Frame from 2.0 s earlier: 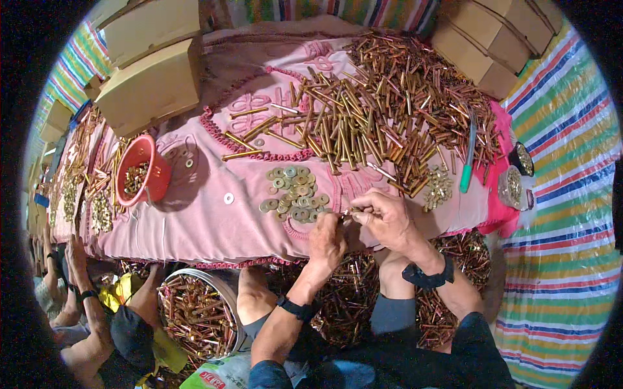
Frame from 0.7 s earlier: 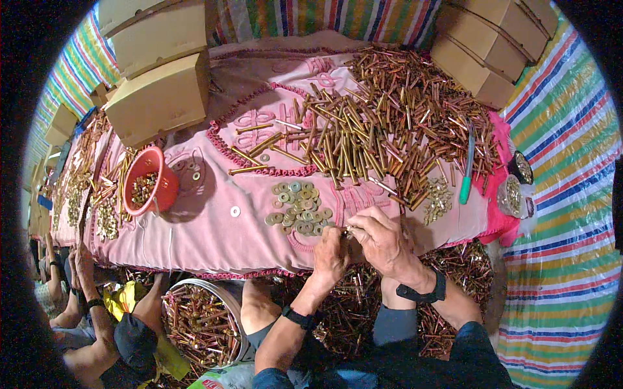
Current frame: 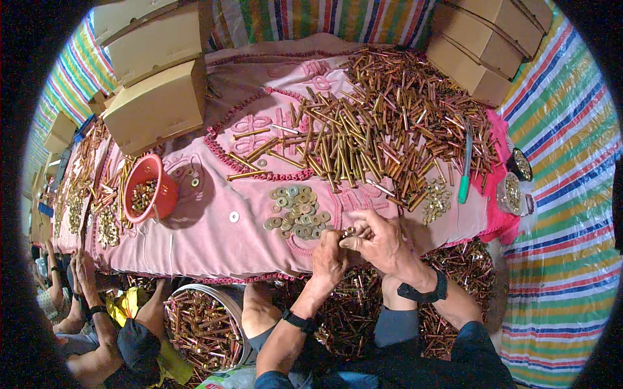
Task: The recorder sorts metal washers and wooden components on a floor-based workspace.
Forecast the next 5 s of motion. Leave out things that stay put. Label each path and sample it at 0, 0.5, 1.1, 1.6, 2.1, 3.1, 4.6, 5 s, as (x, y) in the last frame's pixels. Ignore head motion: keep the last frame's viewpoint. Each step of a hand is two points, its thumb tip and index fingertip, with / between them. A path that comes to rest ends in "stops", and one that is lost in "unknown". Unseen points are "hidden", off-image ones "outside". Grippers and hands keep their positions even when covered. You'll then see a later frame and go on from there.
long brass bolt: hidden hidden hidden hidden (340, 219) (329, 235) (336, 232) (331, 240)
copper-colored metal sleeve: hidden hidden hidden hidden hidden hidden (349, 208) (334, 237)
left hand: (342, 246)/(340, 237) (343, 245)/(341, 237) (342, 248)/(341, 238) (362, 252)/(354, 249) (328, 231)/(330, 232) (333, 235)/(334, 229) (340, 235)/(337, 223) (337, 240)/(329, 219)
right hand: (345, 238)/(353, 229) (339, 242)/(352, 226) (342, 240)/(357, 235) (349, 180)/(360, 185) (338, 217)/(339, 214) (333, 223)/(333, 223) (349, 218)/(356, 180) (343, 242)/(341, 229)

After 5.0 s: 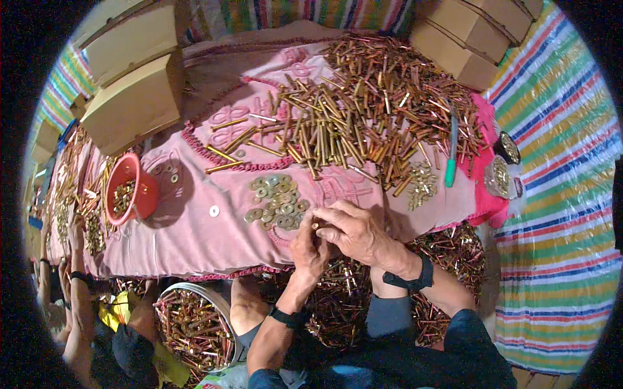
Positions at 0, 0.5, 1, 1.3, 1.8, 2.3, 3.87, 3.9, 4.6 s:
small brass nut: hidden hidden (339, 212) (327, 217) (327, 215) (328, 218) hidden hidden hidden
left hand: (321, 229)/(312, 208) (319, 225)/(317, 214) (327, 227)/(323, 213) (326, 229)/(322, 212) (325, 228)/(324, 210) (325, 232)/(327, 214) (329, 241)/(325, 221) (329, 240)/(325, 222) (324, 238)/(322, 227)
right hand: (327, 232)/(324, 218) (411, 203)/(417, 200) (341, 218)/(337, 209) (335, 222)/(325, 210) (332, 218)/(326, 210) (329, 223)/(329, 214) (321, 230)/(326, 222) (321, 231)/(325, 223) (319, 230)/(321, 221)

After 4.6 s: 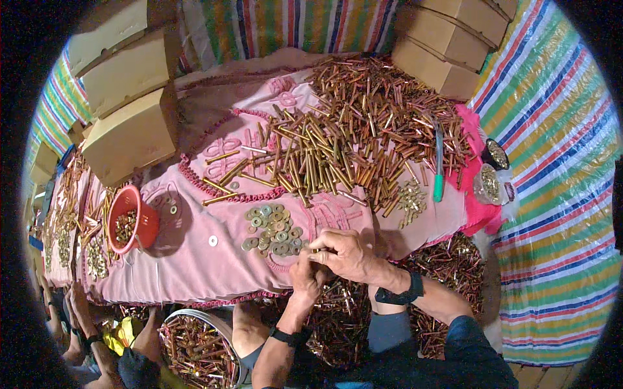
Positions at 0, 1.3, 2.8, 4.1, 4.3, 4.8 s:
long brass bolt: hidden hidden hidden (308, 203) (309, 246) (286, 255)
left hand: (319, 261)/(316, 251) (320, 262)/(314, 250) (330, 270)/(326, 270) (311, 249)/(310, 245) (301, 242)/(298, 230) (291, 249)/(292, 247)
right hand: (311, 255)/(313, 246) (311, 260)/(318, 248) (301, 252)/(305, 248) (310, 211)/(321, 214) (313, 253)/(317, 251) (303, 233)/(299, 226)

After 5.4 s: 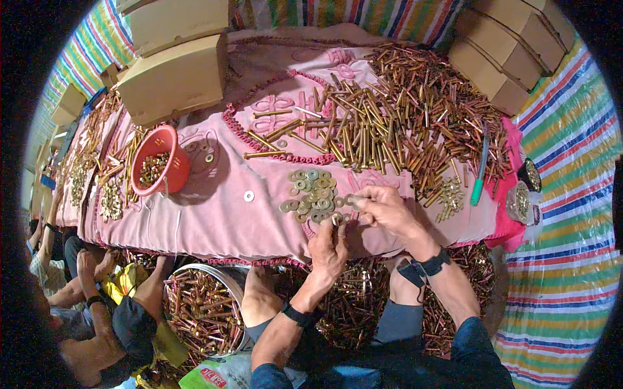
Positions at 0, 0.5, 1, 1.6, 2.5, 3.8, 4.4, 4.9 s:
long brass bolt: (337, 224) (340, 226) (336, 224) (343, 225) (346, 232) (350, 227) stops
copper-colored metal sleeve: hidden hidden (375, 201) (351, 204) (346, 236) (349, 232) stops
flat metal washer: (350, 200) (341, 219) (337, 219) (343, 223) hidden hidden hidden hidden
left hand: (343, 226)/(340, 220) (342, 230)/(344, 221) (343, 224)/(334, 209) (346, 227)/(343, 215) (347, 230)/(347, 224) (357, 230)/(353, 221) (357, 230)/(351, 222) (359, 230)/(354, 218)
right hand: (355, 201)/(352, 204) (354, 214)/(356, 219) (381, 208)/(381, 192) (353, 212)/(350, 204) (372, 214)/(369, 206) (388, 214)/(390, 204) (423, 222)/(424, 217) (429, 218)/(429, 209)

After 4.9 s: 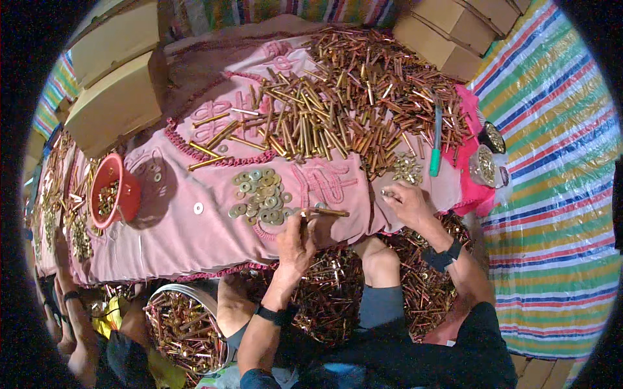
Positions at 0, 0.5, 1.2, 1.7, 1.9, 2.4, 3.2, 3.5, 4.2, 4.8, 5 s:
long brass bolt: hidden hidden hidden hidden hidden hidden hidden hidden (296, 151) (308, 222) (310, 222)
copper-colored metal sleeve: (332, 212) (332, 212) (332, 212) (332, 212) (332, 212) (332, 212) (332, 212) (322, 199) hidden hidden hidden
small brass nut: (386, 194) (317, 212) hidden hidden hidden hidden hidden hidden hidden hidden hidden
left hand: (313, 222)/(306, 212) (311, 232)/(311, 210) (302, 236)/(305, 223) (305, 237)/(304, 224) (310, 238)/(309, 226) (309, 234)/(310, 223) (331, 246)/(328, 235) (325, 235)/(322, 230) (311, 229)/(306, 218) (312, 226)/(309, 217) (313, 226)/(311, 218)
right hand: (386, 198)/(384, 188) (324, 210)/(317, 203) (305, 224)/(301, 216) (302, 227)/(300, 203) (307, 225)/(316, 218) (306, 232)/(317, 217) (319, 191)/(325, 188) (317, 202)/(323, 193) (309, 162)/(319, 174) (323, 209)/(329, 202) (325, 200)/(334, 212)

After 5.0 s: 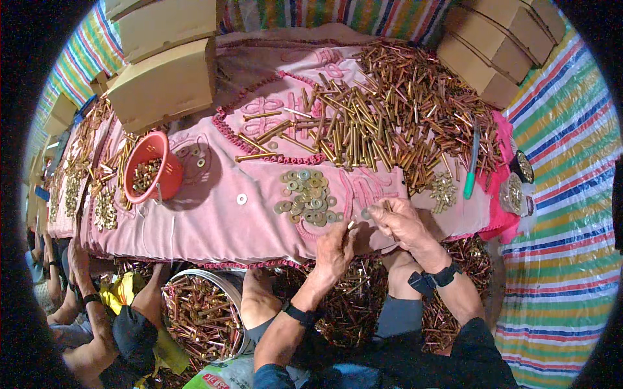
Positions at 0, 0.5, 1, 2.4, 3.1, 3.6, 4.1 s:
copper-colored metal sleeve: hidden (378, 204) (361, 208) (348, 231) stops
flat metal washer: (367, 213) (351, 222) (352, 223) hidden hidden hidden hidden
small brass nut: hidden hidden hidden (366, 215) (356, 220) (353, 222) hidden
left hand: (353, 232)/(352, 224) (353, 229)/(351, 225) (354, 233)/(350, 219) (351, 233)/(351, 217) (352, 232)/(351, 214) (349, 238)/(351, 217) (343, 243)/(349, 220)
right hand: (370, 208)/(376, 220) (376, 181)/(368, 189) (353, 196)/(353, 191) (366, 222)/(362, 215) (363, 221)/(356, 211) (359, 224)/(354, 215) (359, 228)/(356, 224)

